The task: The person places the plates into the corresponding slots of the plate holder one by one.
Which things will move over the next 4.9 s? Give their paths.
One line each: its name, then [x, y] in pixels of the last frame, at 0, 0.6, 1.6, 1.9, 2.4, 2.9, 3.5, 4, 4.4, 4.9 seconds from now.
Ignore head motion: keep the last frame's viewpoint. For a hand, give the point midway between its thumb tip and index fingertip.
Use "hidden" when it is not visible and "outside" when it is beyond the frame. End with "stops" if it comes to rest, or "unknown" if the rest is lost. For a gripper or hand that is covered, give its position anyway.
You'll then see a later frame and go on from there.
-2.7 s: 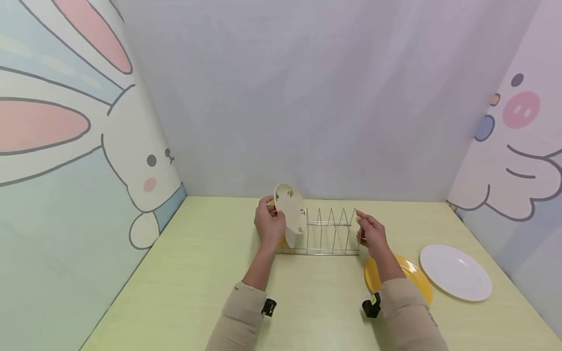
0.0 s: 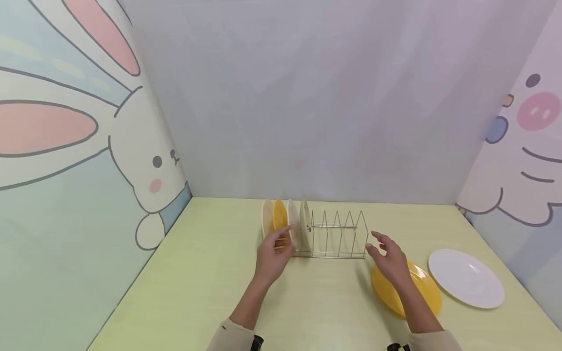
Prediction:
yellow plate: [407, 289] [407, 289] [407, 289] [407, 289] [406, 295] [405, 293] [395, 284] [402, 280] [402, 274] [385, 257]
left hand: [293, 237] [267, 245] [259, 230] stops
right hand: [374, 240] [379, 262] [381, 295] [384, 299] [387, 306] [389, 306] [393, 293] [418, 275] [421, 271] [404, 258]

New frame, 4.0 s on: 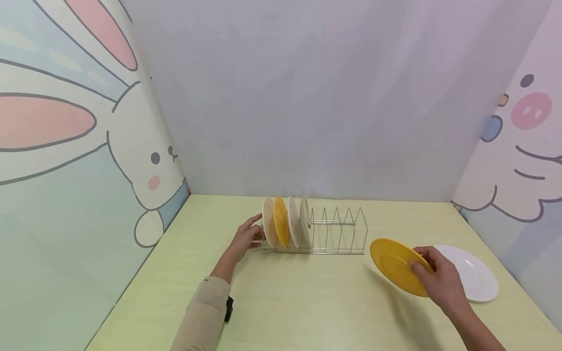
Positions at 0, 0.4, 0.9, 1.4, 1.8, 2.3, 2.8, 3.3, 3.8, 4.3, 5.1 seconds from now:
yellow plate: [401, 267] [401, 261] [385, 245] [360, 230] [344, 217] [332, 208] [319, 215] [317, 220] stops
right hand: [416, 262] [419, 258] [403, 246] [377, 231] [362, 218] [345, 213] [322, 225] [316, 228] [317, 230] [331, 239] [374, 237]

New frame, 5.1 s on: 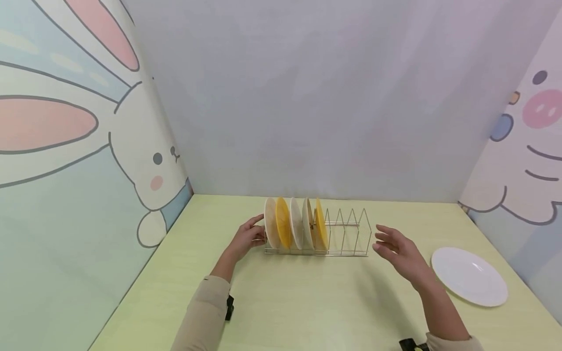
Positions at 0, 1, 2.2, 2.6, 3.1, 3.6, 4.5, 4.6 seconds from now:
white plate: [469, 277] [469, 277] [469, 277] [466, 274] [467, 274] [450, 269] [451, 255] [448, 257]
right hand: [379, 239] [434, 254] [449, 272] [447, 278] [448, 282] [456, 279] [472, 262] [469, 262]

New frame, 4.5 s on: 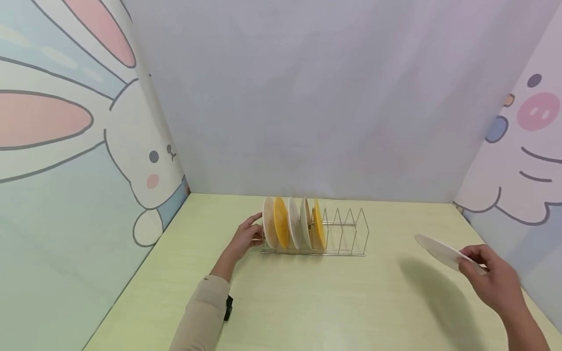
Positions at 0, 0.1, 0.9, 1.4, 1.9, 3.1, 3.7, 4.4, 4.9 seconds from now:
white plate: [449, 254] [446, 255] [397, 229] [373, 214] [352, 206] [335, 221] [331, 223] stops
right hand: [468, 262] [465, 261] [418, 236] [390, 223] [367, 216] [337, 231] [333, 235] [349, 238] [373, 229]

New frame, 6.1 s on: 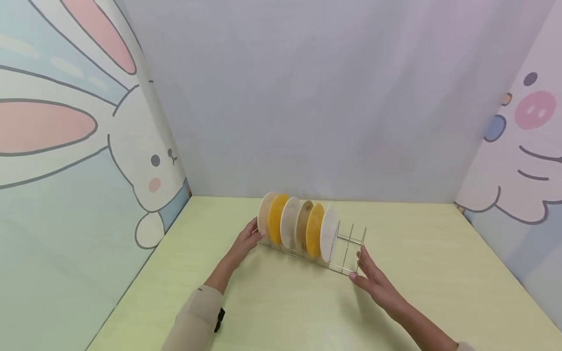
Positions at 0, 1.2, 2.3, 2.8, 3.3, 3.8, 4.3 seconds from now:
cream plate with brown pattern: [303, 226] [299, 229] [294, 216] [294, 215] [295, 214] [295, 213] [303, 214]
yellow plate: [314, 231] [309, 234] [297, 222] [296, 222] [298, 221] [298, 221] [305, 222]
white plate: [328, 234] [325, 239] [309, 245] [306, 247] stops
wire plate rack: [313, 245] [313, 251] [307, 259] stops
left hand: [261, 226] [272, 239] [267, 217] [263, 220] [273, 230] [277, 230] [281, 223]
right hand: [360, 262] [367, 241] [346, 280] [352, 252] [327, 227] [324, 230] [326, 238]

